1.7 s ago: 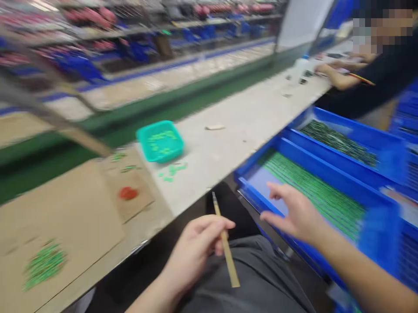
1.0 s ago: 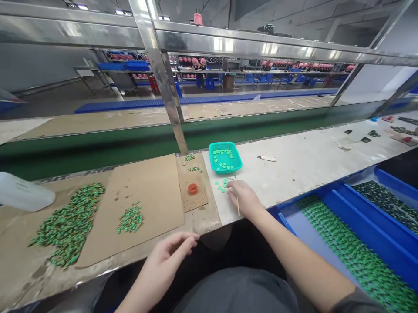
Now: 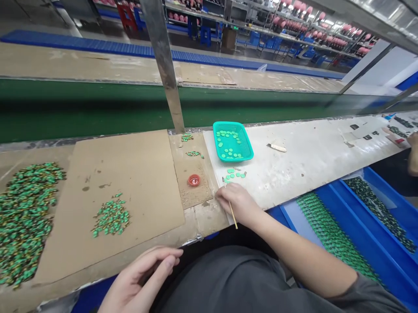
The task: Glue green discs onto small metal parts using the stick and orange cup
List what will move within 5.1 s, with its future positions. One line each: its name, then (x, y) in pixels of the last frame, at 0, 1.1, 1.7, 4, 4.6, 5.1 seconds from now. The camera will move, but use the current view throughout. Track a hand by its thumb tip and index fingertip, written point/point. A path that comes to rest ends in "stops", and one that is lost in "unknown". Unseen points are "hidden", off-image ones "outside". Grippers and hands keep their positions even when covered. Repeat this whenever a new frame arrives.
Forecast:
thin wooden glue stick: (231, 206) (213, 158) (210, 163) (221, 208) (222, 205) (211, 168)
left hand: (173, 257)/(176, 255) (197, 230)/(203, 217) (197, 231)/(201, 218) unknown
right hand: (216, 197)/(215, 201) (194, 166)/(201, 171) (189, 174)/(199, 182) (202, 209)/(199, 212) (206, 207)/(203, 209) (190, 174)/(197, 183)

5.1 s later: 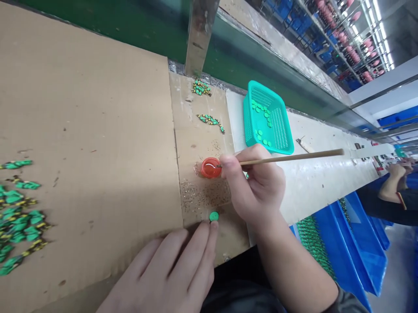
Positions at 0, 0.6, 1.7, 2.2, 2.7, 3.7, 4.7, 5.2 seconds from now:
thin wooden glue stick: (280, 159) (262, 156) (273, 270) (256, 259) (253, 254) (261, 250) (238, 250) (288, 263)
right hand: (223, 157)/(231, 178) (214, 157)/(224, 178) (242, 235)/(232, 240) (231, 233)/(222, 236) (230, 230)/(219, 234) (228, 227)/(219, 232) (224, 246)/(218, 253) (271, 256)/(271, 258)

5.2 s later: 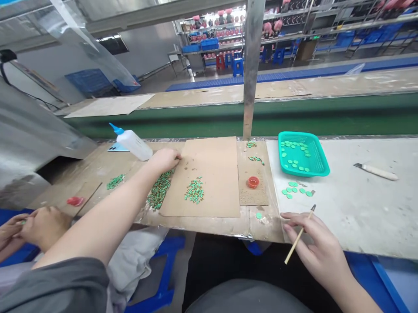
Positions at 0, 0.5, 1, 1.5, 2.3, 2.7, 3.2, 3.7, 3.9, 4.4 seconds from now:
thin wooden glue stick: (300, 235) (291, 227) (283, 220) (304, 208) (310, 201) (302, 203) (273, 195) (271, 196) (266, 195) (282, 200)
small green and gold part: hidden hidden (234, 203) (262, 208) (265, 209) (266, 209) hidden hidden hidden hidden
left hand: (188, 156)/(183, 153) (194, 143)/(181, 151) (236, 202)/(227, 203) (258, 209)/(259, 210) (259, 211)/(262, 210) stops
right hand: (287, 227)/(286, 227) (281, 221)/(280, 221) (273, 216)/(273, 217) (297, 212)/(287, 205) (300, 205)/(297, 205) (292, 208)/(291, 214) (270, 200)/(270, 209) (268, 201)/(266, 208) (266, 201)/(261, 207) (275, 202)/(270, 208)

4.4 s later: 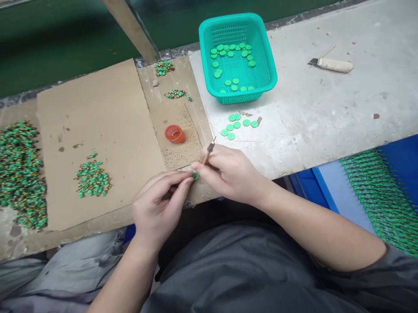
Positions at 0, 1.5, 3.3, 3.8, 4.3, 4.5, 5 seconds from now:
thin wooden glue stick: (207, 156) (242, 162) (229, 136) (229, 154) (223, 152) (230, 146) (174, 77)
small green disc: (196, 176) (173, 216) (291, 113) stops
small green and gold part: hidden (160, 208) (297, 109) stops
left hand: (189, 180)/(193, 177) (139, 208)/(162, 204) outside unknown
right hand: (192, 166)/(192, 175) (221, 169)/(226, 178) (228, 146)/(231, 147) (224, 164)/(227, 165) (219, 162)/(205, 147) (230, 154)/(198, 138) (139, 83)/(163, 116)

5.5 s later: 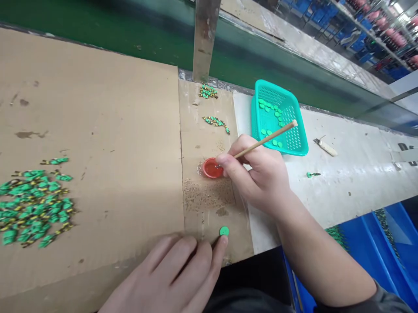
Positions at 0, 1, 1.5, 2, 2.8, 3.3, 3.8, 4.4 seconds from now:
thin wooden glue stick: (257, 144) (306, 289) (275, 291) (273, 287) (257, 140) (247, 136) (333, 262) (311, 236)
left hand: (194, 279)/(226, 249) (206, 277)/(225, 246) (210, 281)/(222, 251) (209, 282)/(228, 259) (204, 275)/(226, 246) (205, 274)/(227, 245) (206, 273)/(227, 248) (206, 270)/(227, 247)
right hand: (217, 155)/(227, 173) (257, 257)/(250, 257) (243, 261)/(240, 268) (241, 259)/(239, 261) (214, 150)/(226, 174) (210, 149)/(224, 170) (253, 222)/(250, 231) (250, 215)/(248, 224)

